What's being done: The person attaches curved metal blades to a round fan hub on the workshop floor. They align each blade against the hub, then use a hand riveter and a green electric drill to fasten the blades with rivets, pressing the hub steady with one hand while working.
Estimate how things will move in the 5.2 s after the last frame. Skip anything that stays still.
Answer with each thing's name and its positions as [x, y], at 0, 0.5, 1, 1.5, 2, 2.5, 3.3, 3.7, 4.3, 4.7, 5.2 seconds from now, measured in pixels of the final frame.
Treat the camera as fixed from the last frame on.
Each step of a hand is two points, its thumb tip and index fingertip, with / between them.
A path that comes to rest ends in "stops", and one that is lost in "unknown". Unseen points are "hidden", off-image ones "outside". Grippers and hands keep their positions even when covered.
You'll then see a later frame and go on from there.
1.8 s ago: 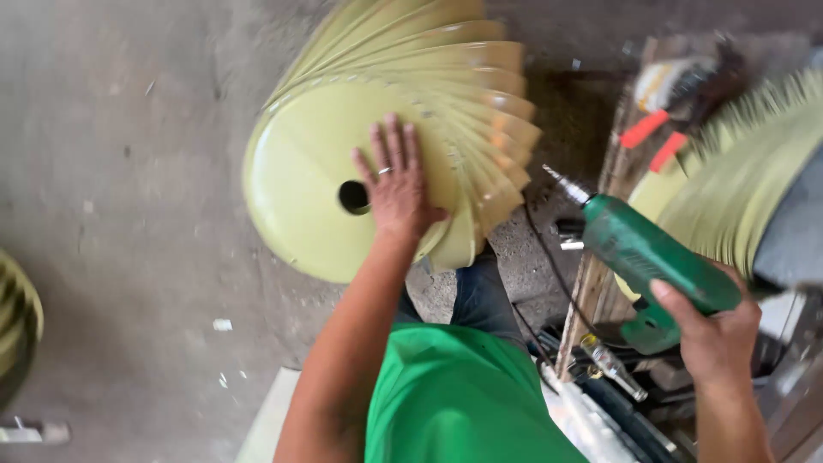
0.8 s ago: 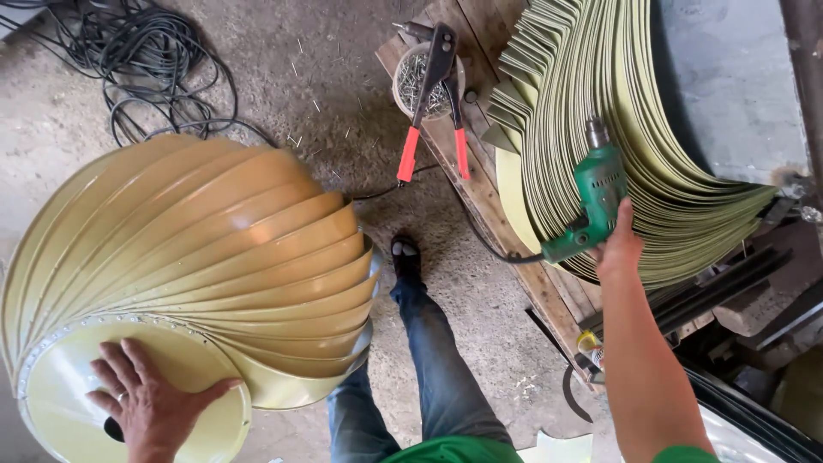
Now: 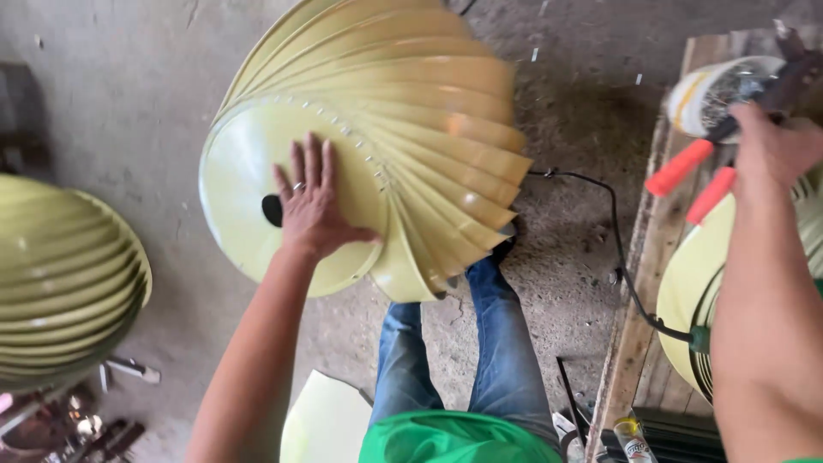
hand riveter with red grips: [733, 129] [430, 225] [384, 241] [359, 239] [399, 254] [384, 255] [395, 255] [402, 256] [398, 243] [383, 269] [385, 248]
left hand: [376, 245]/[318, 142] [364, 246]/[307, 145] [355, 250]/[297, 150] [354, 215]/[307, 147] [349, 214]/[306, 148] [352, 213]/[311, 148] [356, 213]/[314, 146] [359, 215]/[313, 149] [352, 207]/[318, 149] [357, 214]/[319, 152] [346, 199]/[322, 150]
right hand: [733, 110]/[753, 103] [429, 234]/[455, 189] [407, 240]/[411, 181] [393, 245]/[391, 187] [405, 260]/[429, 239] [403, 272]/[431, 246] [400, 263]/[421, 256] [417, 293]/[438, 258] [408, 264]/[431, 268] [399, 284]/[420, 301] [396, 261]/[419, 267]

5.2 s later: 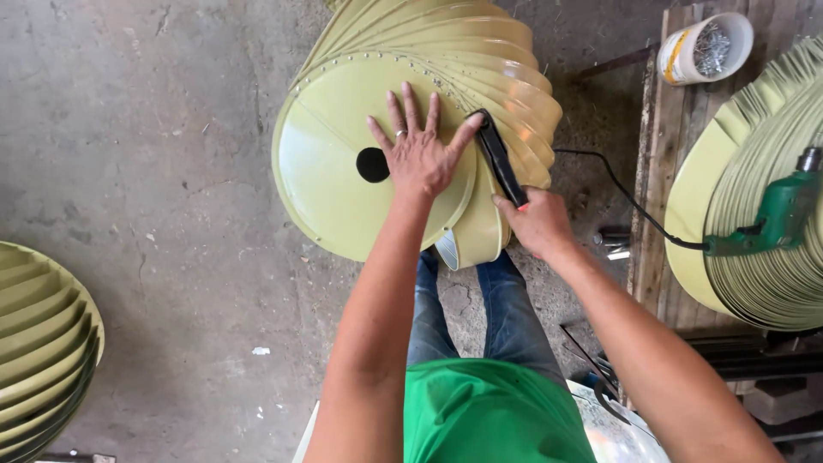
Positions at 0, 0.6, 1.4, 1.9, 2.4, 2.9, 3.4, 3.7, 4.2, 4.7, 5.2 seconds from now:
hand riveter with red grips: [505, 177] [683, 193] [761, 97] [754, 131] [692, 283] [638, 349] [687, 322] [713, 264] [767, 157] outside outside
small silver rivet: hidden hidden hidden [759, 88] [716, 197] [660, 230] [685, 175] [688, 120] [807, 62] outside outside
left hand: [479, 124]/[430, 91] [532, 145]/[502, 104] [683, 159]/[656, 163] [678, 174]/[651, 174] [630, 279]/[609, 249] [586, 325]/[563, 299] [655, 331]/[624, 306] [695, 293]/[662, 271] [703, 238]/[710, 191] [550, 274]/[539, 272] [532, 291]/[518, 274]
right hand: [501, 198]/[516, 207] [677, 222]/[668, 236] [662, 65]/[668, 59] [792, 78]/[792, 64] [807, 211]/[780, 198] [724, 274]/[712, 260] [623, 279]/[617, 240] [616, 238]/[612, 212] [712, 137]/[701, 149] [726, 129]/[754, 131] [660, 297]/[641, 295]

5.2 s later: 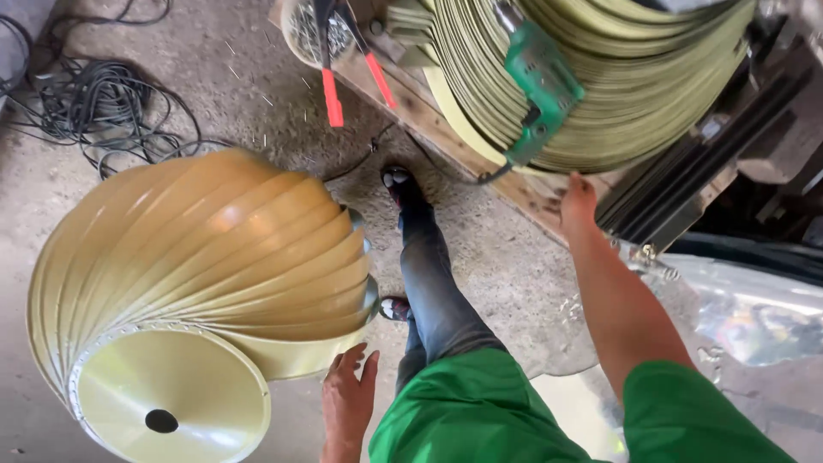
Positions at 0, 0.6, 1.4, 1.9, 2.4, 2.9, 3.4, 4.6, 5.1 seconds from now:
curved yellow-green metal blade: [604, 170] [631, 148] [742, 135] [362, 263] [271, 274] [277, 292] [431, 231] [280, 341] [274, 351]
clear glass bottle: [643, 261] [643, 261] [614, 230] [597, 212] [688, 210] hidden hidden hidden hidden
left hand: [376, 354]/[362, 344] [375, 371]/[361, 362] [414, 313]/[394, 299] [447, 314]/[437, 296] [404, 328]/[391, 311] [411, 329]/[397, 313] [492, 323]/[483, 315] [208, 406]/[231, 373] [209, 405]/[231, 372]
right hand: [580, 173]/[570, 180] [570, 166]/[568, 172] [598, 191]/[645, 194] [596, 218]/[633, 190] [738, 216]/[748, 218] unknown

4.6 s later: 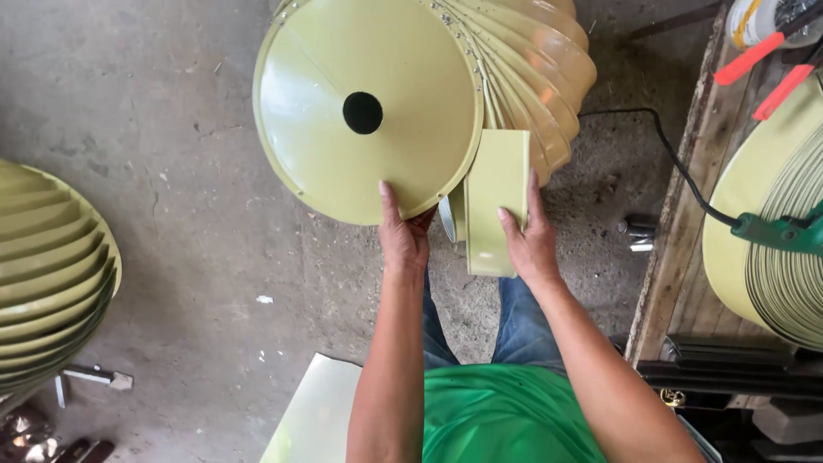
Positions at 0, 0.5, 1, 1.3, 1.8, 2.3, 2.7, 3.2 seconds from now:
curved yellow-green metal blade: [498, 203] [480, 205] [482, 203] [481, 201] [494, 216] [487, 202] stops
left hand: [381, 187]/[397, 177] [381, 186]/[399, 176] [386, 190]/[405, 183] [390, 190]/[409, 182] [531, 164]/[495, 129] [422, 12]/outside [426, 19]/outside [422, 22]/outside
right hand: [500, 212]/[537, 169] [480, 211]/[512, 167] [476, 197]/[509, 149] [476, 191]/[508, 144] [485, 206]/[505, 167] [494, 196]/[513, 159] [493, 196]/[513, 158] [494, 191]/[515, 152]

